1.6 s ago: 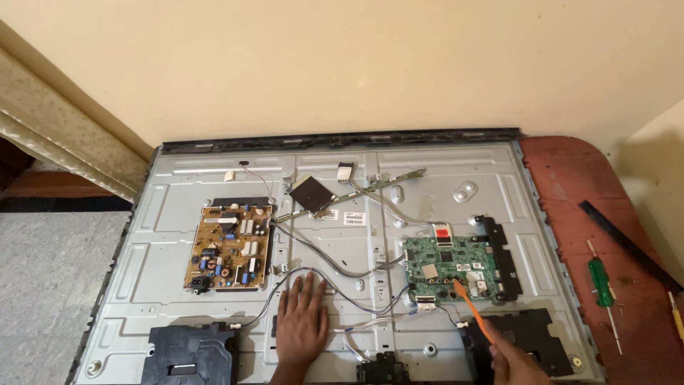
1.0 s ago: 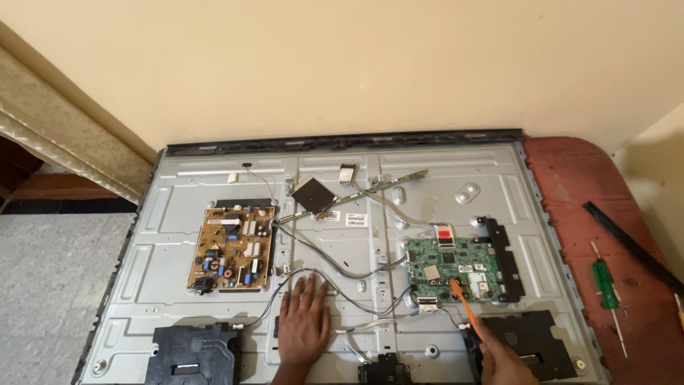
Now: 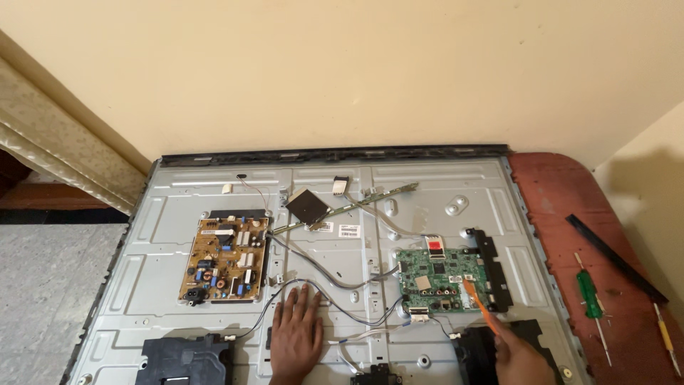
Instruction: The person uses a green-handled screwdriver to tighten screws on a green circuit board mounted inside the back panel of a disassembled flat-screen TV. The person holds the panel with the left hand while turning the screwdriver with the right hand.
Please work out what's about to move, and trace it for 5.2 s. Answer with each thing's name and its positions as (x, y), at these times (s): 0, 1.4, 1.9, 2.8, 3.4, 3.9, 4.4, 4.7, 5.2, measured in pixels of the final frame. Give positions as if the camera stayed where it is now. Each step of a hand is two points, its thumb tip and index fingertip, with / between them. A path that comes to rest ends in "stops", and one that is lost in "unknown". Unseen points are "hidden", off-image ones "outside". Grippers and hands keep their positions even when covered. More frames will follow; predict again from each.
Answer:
orange toothbrush: (483, 309) (465, 301) (470, 299) (487, 283) (487, 287) (451, 288) (431, 289) (461, 285) (538, 280)
right hand: (501, 343)/(495, 317) (478, 328)/(474, 306) (484, 329)/(480, 307) (497, 307)/(497, 289) (502, 313)/(497, 293) (465, 308)/(460, 290) (445, 310)/(438, 290) (475, 309)/(468, 284) (549, 296)/(559, 284)

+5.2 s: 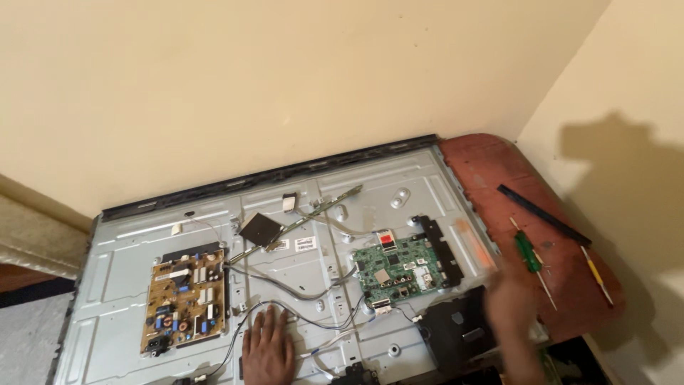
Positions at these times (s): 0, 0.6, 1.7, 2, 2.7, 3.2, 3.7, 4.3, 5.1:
orange toothbrush: (482, 255) (509, 266) stops
green-handled screwdriver: (532, 262) (533, 262) (533, 212) (380, 218) (357, 224) (355, 227) (359, 233) stops
left hand: (287, 336)/(283, 307) (286, 336)/(281, 310) (289, 335)/(282, 311) (325, 279)/(320, 256) (354, 230)/(355, 203) (355, 237)/(353, 206) (359, 231)/(364, 214) (360, 230)/(363, 210) (370, 234)/(357, 220)
right hand: (493, 268)/(499, 254) (535, 272)/(541, 269) (502, 226)/(507, 219) (372, 231)/(368, 230) (368, 244)/(362, 229) (364, 245)/(356, 232) (362, 246)/(361, 230) (359, 237)/(359, 216) (367, 232)/(363, 218)

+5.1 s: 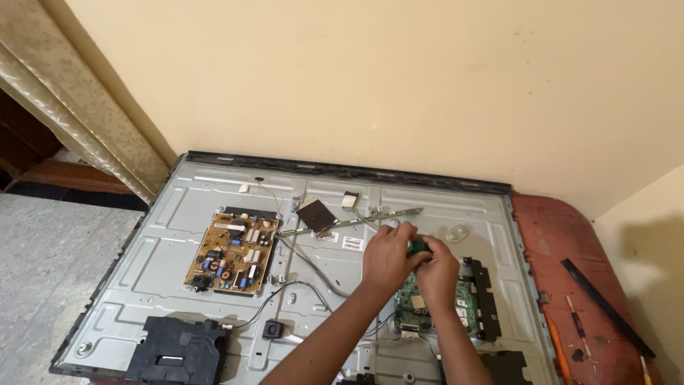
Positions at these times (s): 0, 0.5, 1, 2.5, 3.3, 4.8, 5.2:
green-handled screwdriver: (416, 248) (412, 246) (419, 249) (415, 242) (412, 238) (414, 245) (451, 251)
left hand: (424, 256)/(415, 237) (420, 251)/(417, 234) (423, 252)/(422, 236) (417, 250)/(416, 234) (417, 241)/(417, 224) (418, 250)/(410, 234) (373, 264)/(376, 256)
right hand: (418, 252)/(419, 237) (416, 252)/(417, 239) (417, 251)/(423, 238) (412, 254)/(422, 222) (410, 251)/(422, 219) (410, 254)/(408, 234) (456, 248)/(465, 238)

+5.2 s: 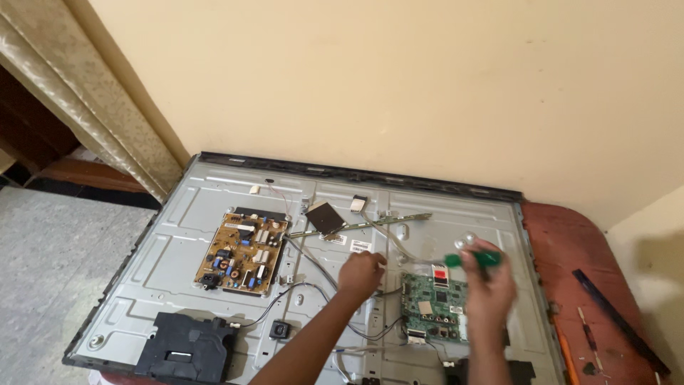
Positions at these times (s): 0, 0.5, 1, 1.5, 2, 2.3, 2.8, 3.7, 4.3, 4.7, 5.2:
green-handled screwdriver: (460, 260) (559, 342) (538, 334) (513, 284) (502, 274) (503, 270) (501, 269) (501, 271) (500, 270) stops
small black button module: (280, 330) (280, 330) (280, 330) (280, 330) (280, 330) (273, 358) stops
left hand: (380, 270)/(383, 263) (400, 271)/(394, 263) (352, 268)/(349, 266) (357, 292)/(359, 284) (350, 322)/(351, 305) (349, 334)/(348, 317) stops
right hand: (465, 257)/(474, 248) (567, 337)/(570, 338) (551, 324)/(564, 324) (519, 275)/(530, 270) (496, 266)/(505, 262) (493, 264)/(501, 257) (494, 262)/(503, 257) (497, 262)/(507, 256) (495, 261)/(513, 253) (491, 261)/(502, 245) (499, 259)/(512, 240)

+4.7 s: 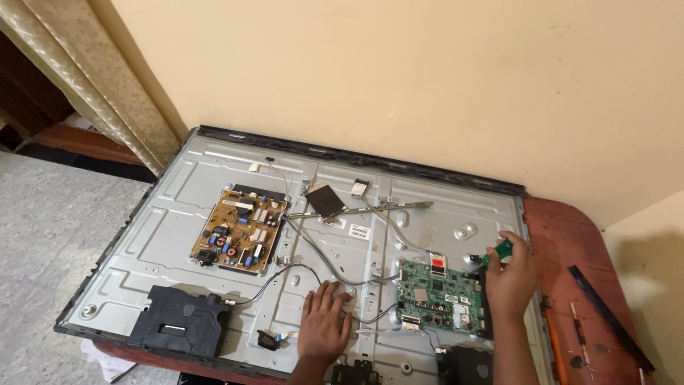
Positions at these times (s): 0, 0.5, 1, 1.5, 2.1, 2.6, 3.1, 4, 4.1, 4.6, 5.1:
right hand: (490, 250)/(503, 235) (498, 248)/(513, 231) (513, 246)/(517, 233) (505, 248)/(504, 235) (499, 246)/(515, 243) (508, 243)/(515, 235) (504, 244)/(512, 229) (500, 246)/(514, 238) (500, 246)/(513, 234) (509, 246)/(511, 234) (501, 244)/(510, 240)

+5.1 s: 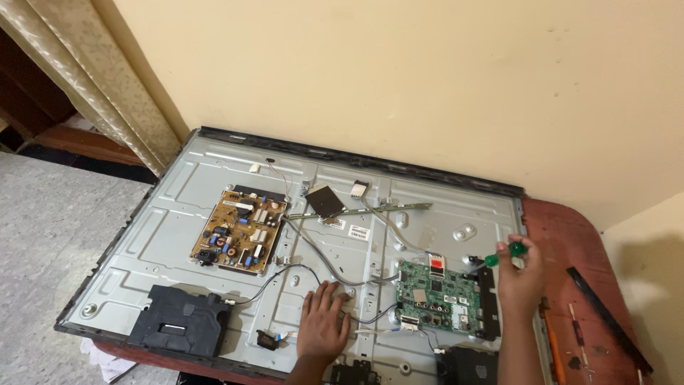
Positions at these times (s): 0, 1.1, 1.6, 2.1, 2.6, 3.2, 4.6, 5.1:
green-handled screwdriver: (496, 259) (492, 257) (492, 258) (496, 258) (502, 261) (474, 266) (350, 250) (453, 290)
right hand: (499, 245)/(509, 241) (487, 248)/(505, 244) (491, 247)/(501, 239) (499, 251)/(513, 234) (515, 251)/(532, 234) (468, 270)/(470, 263) (348, 258)/(344, 251) (452, 260)/(464, 250)

